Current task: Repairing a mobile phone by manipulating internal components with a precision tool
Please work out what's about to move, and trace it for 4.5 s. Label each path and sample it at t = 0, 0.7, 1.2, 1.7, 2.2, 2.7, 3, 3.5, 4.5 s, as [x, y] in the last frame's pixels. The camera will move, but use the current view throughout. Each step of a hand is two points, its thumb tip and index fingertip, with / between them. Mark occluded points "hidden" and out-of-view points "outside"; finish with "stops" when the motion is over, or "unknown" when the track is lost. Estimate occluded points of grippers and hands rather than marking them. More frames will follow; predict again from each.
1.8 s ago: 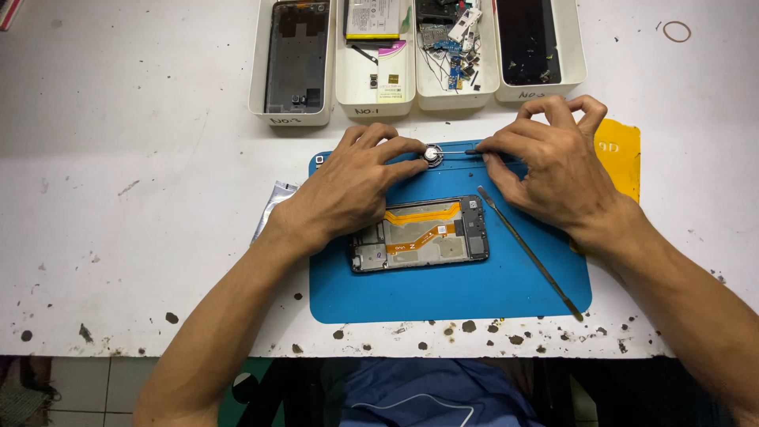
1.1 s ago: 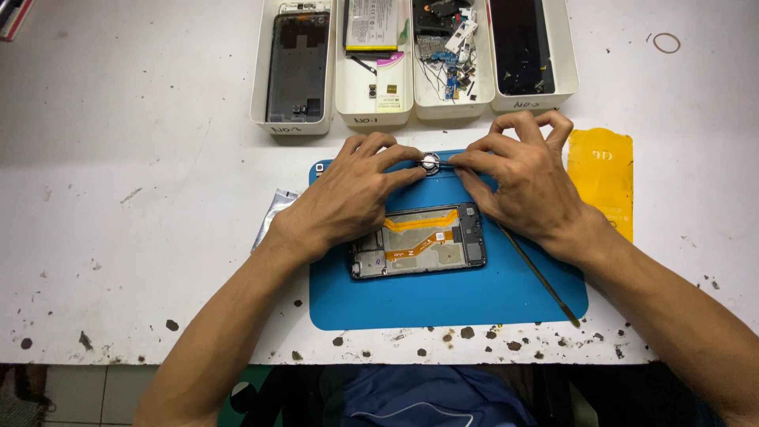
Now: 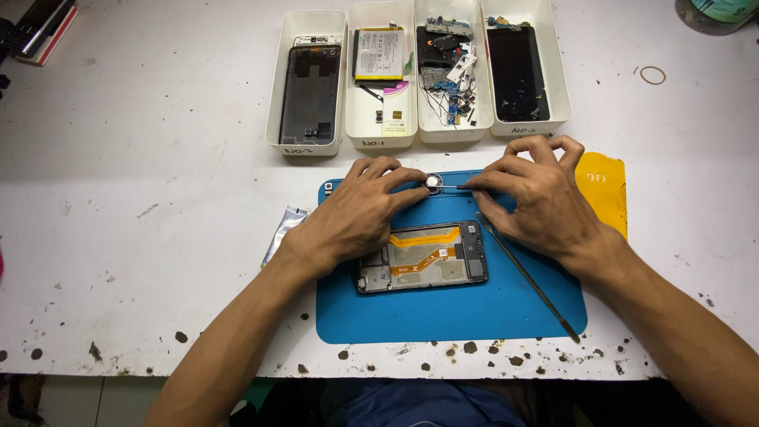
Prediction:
left hand: [391, 216]/[430, 188] [392, 215]/[429, 189] [392, 214]/[431, 188] [394, 216]/[428, 190] [392, 218]/[430, 189] [376, 206]/[430, 194] stops
right hand: [474, 194]/[470, 186] [462, 193]/[456, 181] [471, 197]/[465, 185] [454, 194]/[449, 183] [474, 198]/[472, 183] [467, 194]/[461, 188] [466, 190]/[458, 185] [484, 187]/[477, 183] [482, 191]/[475, 184]

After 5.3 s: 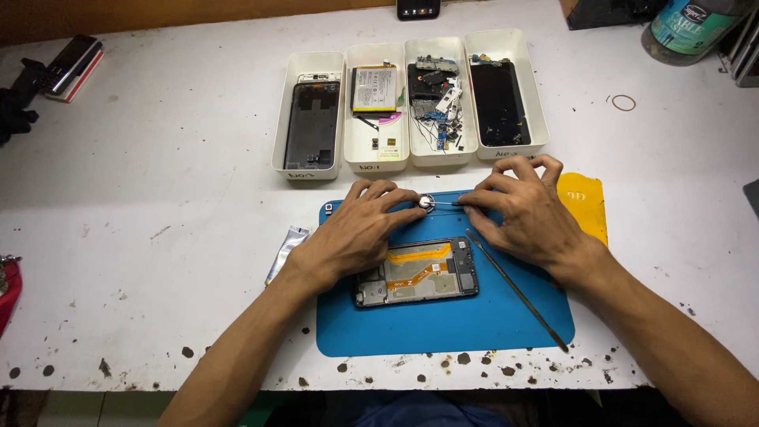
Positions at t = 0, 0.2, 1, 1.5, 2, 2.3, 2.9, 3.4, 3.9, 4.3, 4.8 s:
small precision screwdriver: [460, 204] [458, 204] [441, 203] [450, 205] [449, 205] [451, 208] [454, 205] [444, 207] [458, 208] [442, 207] [452, 208]
right hand: [472, 208]/[465, 202] [471, 207]/[463, 203] [452, 205]/[445, 204] [462, 210]/[454, 206] [458, 207]/[451, 204] [463, 212]/[455, 209] [464, 210]/[456, 206] [453, 213]/[446, 208] [471, 211]/[464, 208] [450, 211]/[444, 208] [463, 212]/[457, 210]

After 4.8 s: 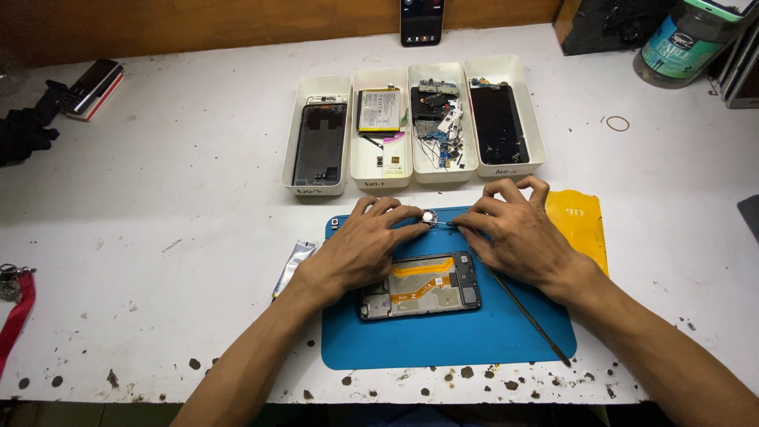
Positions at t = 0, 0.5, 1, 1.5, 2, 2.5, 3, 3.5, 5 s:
small precision screwdriver: [454, 224] [446, 223] [461, 224] [454, 221] [445, 221] [456, 224] [452, 224] [452, 217] [497, 215]
left hand: [383, 243]/[428, 230] [383, 243]/[429, 229] [382, 242]/[429, 230] [382, 242]/[428, 229] [383, 243]/[429, 229] [383, 242]/[429, 229] [382, 242]/[428, 230] [381, 243]/[428, 230] [397, 253]/[426, 228]
right hand: [465, 227]/[458, 226] [455, 226]/[450, 223] [471, 228]/[466, 224] [464, 225]/[458, 221] [452, 223]/[445, 222] [466, 230]/[461, 226] [461, 229]/[456, 225] [463, 218]/[457, 215] [502, 234]/[482, 206]

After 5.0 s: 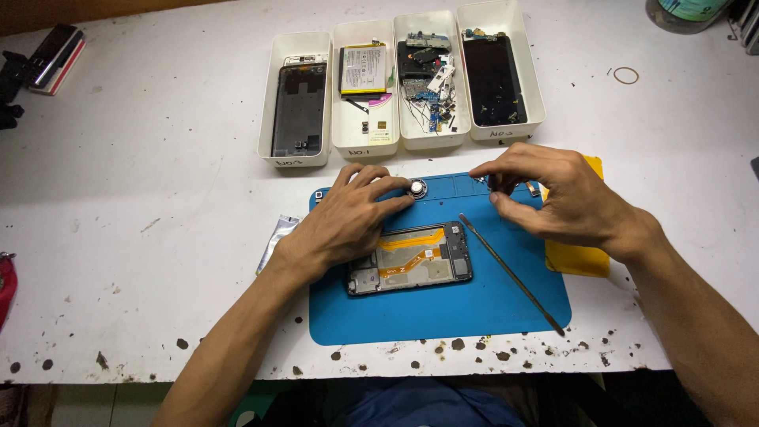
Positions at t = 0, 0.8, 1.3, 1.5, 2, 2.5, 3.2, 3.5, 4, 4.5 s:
small precision screwdriver: [489, 181] [466, 218] [465, 226] [465, 226] [462, 229] [460, 226] [456, 226] [458, 228] [463, 230] [466, 228]
left hand: [385, 226]/[415, 198] [427, 284]/[431, 249] [421, 283]/[442, 247] [424, 287]/[444, 247] stops
right hand: [495, 202]/[472, 172] [463, 207]/[458, 192] [470, 215]/[471, 202] [469, 216]/[471, 203] [464, 220]/[465, 208] [466, 235]/[453, 218] [459, 229]/[442, 214] [467, 231]/[451, 194] [469, 222]/[447, 206] [474, 216]/[457, 198]

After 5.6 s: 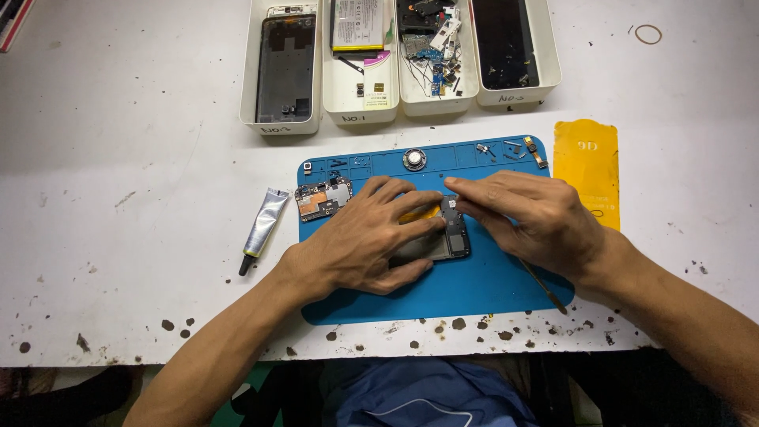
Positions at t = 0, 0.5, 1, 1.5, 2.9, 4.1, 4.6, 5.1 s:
left hand: [430, 264]/[446, 224] [429, 264]/[445, 224] [430, 263]/[446, 225] [429, 264]/[447, 223] [427, 255]/[431, 219] stops
right hand: [464, 202]/[444, 184] [469, 205]/[446, 182] [474, 205]/[458, 180] [473, 207]/[458, 192] [475, 207]/[460, 197] [475, 213]/[476, 199] stops

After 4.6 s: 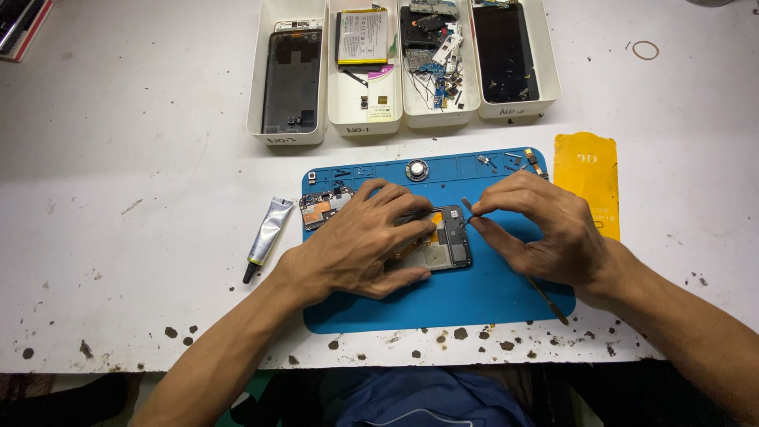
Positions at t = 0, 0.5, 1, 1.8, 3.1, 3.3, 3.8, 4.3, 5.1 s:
left hand: [428, 274]/[433, 231] [426, 274]/[434, 229] [427, 275]/[435, 230] [428, 274]/[434, 229] [428, 276]/[435, 229] [427, 275]/[433, 230] [427, 271]/[435, 227] [389, 204]/[401, 189] [304, 136]/[320, 129]

